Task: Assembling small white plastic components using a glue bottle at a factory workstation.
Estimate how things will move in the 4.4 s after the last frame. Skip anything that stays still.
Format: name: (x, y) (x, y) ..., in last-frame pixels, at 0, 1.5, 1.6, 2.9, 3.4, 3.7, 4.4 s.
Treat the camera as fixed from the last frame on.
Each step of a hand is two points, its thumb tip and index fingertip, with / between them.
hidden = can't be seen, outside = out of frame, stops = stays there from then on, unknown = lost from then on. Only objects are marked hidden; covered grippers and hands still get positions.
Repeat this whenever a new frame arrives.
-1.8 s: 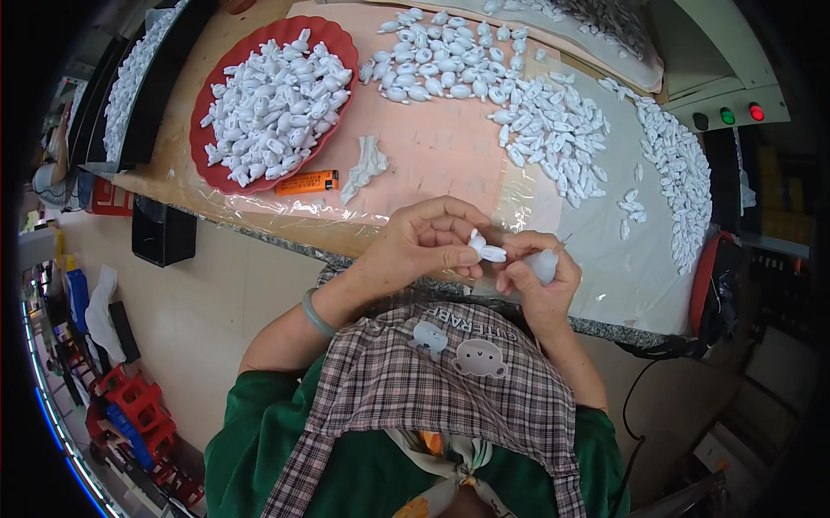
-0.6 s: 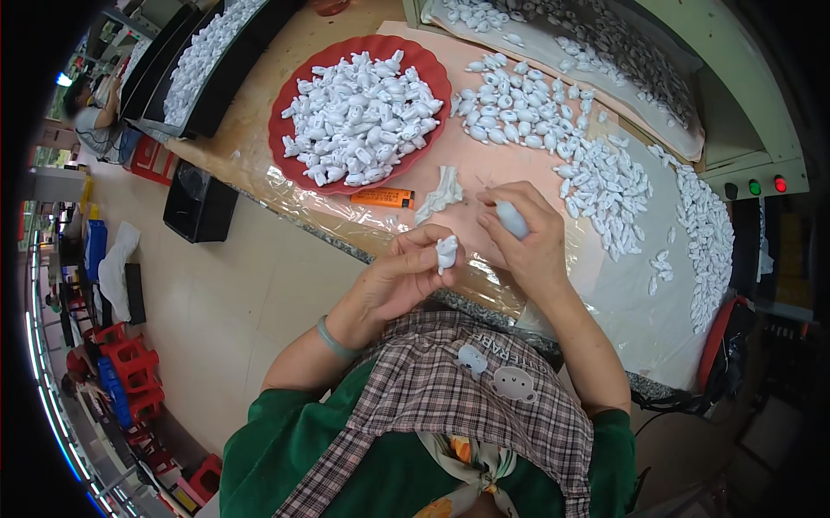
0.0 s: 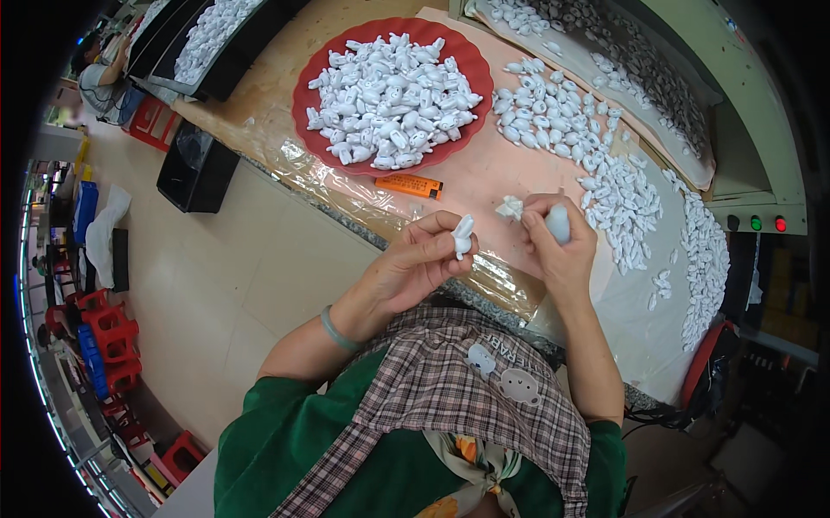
small translucent glue bottle: (558, 223) (532, 250) (539, 261) (581, 294) (563, 308) (572, 306) (626, 296)
white plastic figurine: (463, 236) (422, 158) (390, 107) hidden hidden hidden hidden
crumpled white wiping cloth: (511, 207) (462, 198) stops
white plastic figurine: hidden hidden hidden hidden (554, 276) (541, 251) (547, 262)
left hand: (447, 236)/(463, 226) (421, 173)/(420, 147) (395, 130)/(389, 103) (535, 237)/(550, 227) (552, 280)/(560, 266) (539, 254)/(546, 244) (540, 265)/(560, 250)
right hand: (525, 215)/(528, 213) (507, 240)/(505, 220) (512, 254)/(510, 233) (556, 275)/(561, 263) (546, 289)/(557, 283) (551, 296)/(579, 279) (622, 298)/(639, 271)

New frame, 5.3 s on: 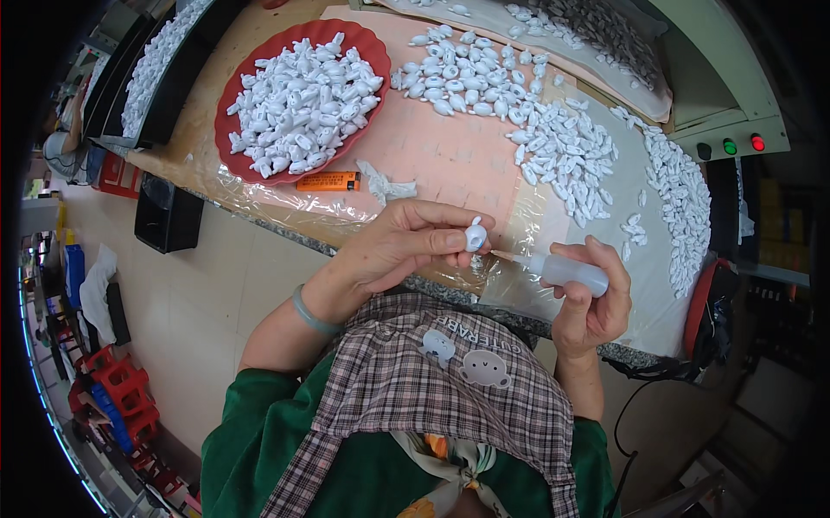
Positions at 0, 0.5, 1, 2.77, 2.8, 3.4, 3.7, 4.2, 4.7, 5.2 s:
small translucent glue bottle: (571, 273) (564, 272) (565, 277) (550, 191) (550, 190) (533, 229) (526, 250) (522, 264) (519, 310) (520, 315)
white plastic figurine: (476, 236) (475, 240) (475, 249) (453, 229) (452, 228) (450, 228) (460, 237) (464, 255) (463, 287) (465, 292)
small white plastic limb piece: hidden hidden hidden (528, 173) (528, 172) (497, 225) (483, 243) (481, 258) (476, 290) (477, 294)
left hand: (460, 239)/(484, 220) (461, 243)/(485, 225) (463, 249)/(484, 237) (445, 230)/(455, 218) (444, 230)/(454, 217) (444, 230)/(458, 216) (456, 240)/(466, 227) (459, 264)/(467, 244) (458, 298)/(466, 277) (460, 308)/(467, 283)
right hand: (572, 287)/(591, 236) (557, 284)/(577, 242) (562, 293)/(582, 243) (537, 186)/(548, 178) (536, 184)/(548, 176) (496, 231)/(504, 218) (489, 248)/(491, 236) (481, 267)/(490, 257) (480, 299)/(488, 288) (478, 303)/(488, 292)

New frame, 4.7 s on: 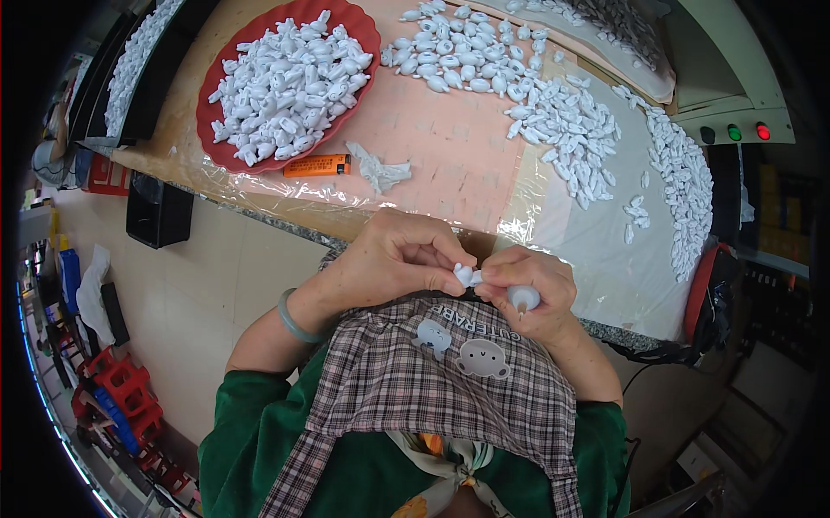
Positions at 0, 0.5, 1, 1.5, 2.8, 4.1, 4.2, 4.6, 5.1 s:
small translucent glue bottle: (523, 298) (523, 303) (523, 302) (520, 286) (559, 224) (546, 227) (546, 226) (522, 228) (494, 232)
handful of white plastic figurines: hidden hidden hidden hidden hidden (119, 37) (140, 51) (372, 197) (420, 263)
left hand: (459, 286)/(466, 264) (460, 297)/(468, 270) (461, 294)/(467, 267) (458, 275)/(467, 250) (139, 37)/(135, 36) unknown
right hand: (482, 286)/(490, 276) (480, 290)/(490, 280) (478, 288)/(490, 279) (475, 271)/(491, 264) (528, 212)/(537, 205) (524, 207)/(525, 204) (528, 210)/(528, 208) (486, 209)/(486, 186) (456, 239)/(454, 217)

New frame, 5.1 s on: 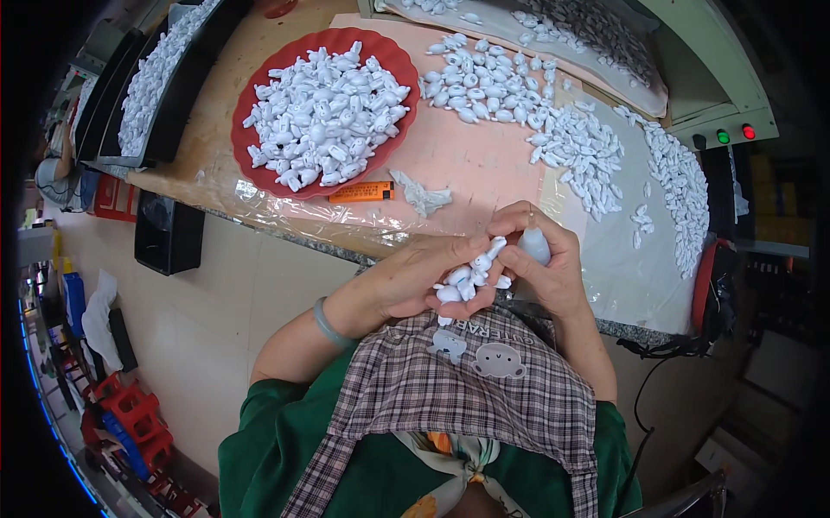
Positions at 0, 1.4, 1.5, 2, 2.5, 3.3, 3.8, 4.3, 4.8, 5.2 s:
small translucent glue bottle: (534, 245) (551, 263) (550, 264) (537, 283) (538, 290) (556, 257) (552, 241) (554, 235) (561, 228) (554, 223)
handful of white plastic figurines: (471, 276) (474, 256) (474, 256) (474, 233) (478, 233) (309, 122) hidden hidden hidden hidden
left hand: (477, 230)/(501, 273) (459, 203)/(505, 244) (460, 203)/(505, 244) (451, 193)/(496, 212) (451, 197)/(494, 213) (275, 92)/(320, 91) (144, 98)/(147, 98) (185, 37)/(180, 27) (161, 79)/(152, 72) (159, 112)/(150, 104)
right hand: (502, 253)/(499, 234) (511, 258)/(521, 251) (510, 258)/(520, 250) (498, 280)/(510, 259) (505, 270)/(517, 259) (529, 242)/(535, 241) (524, 231)/(531, 229) (529, 224)/(533, 218) (533, 219)/(540, 211) (527, 215)/(533, 206)

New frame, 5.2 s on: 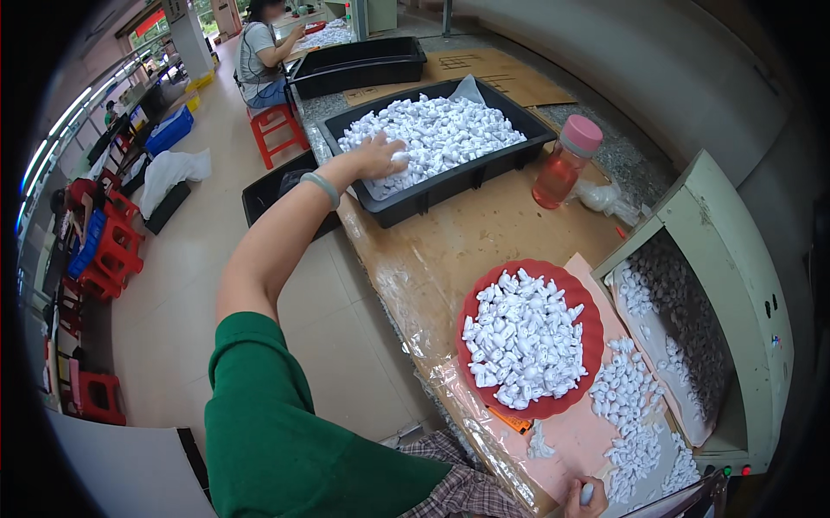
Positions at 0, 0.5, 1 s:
left hand: (405, 167)/(401, 146) (448, 149)/(443, 127) (477, 123)/(463, 111)

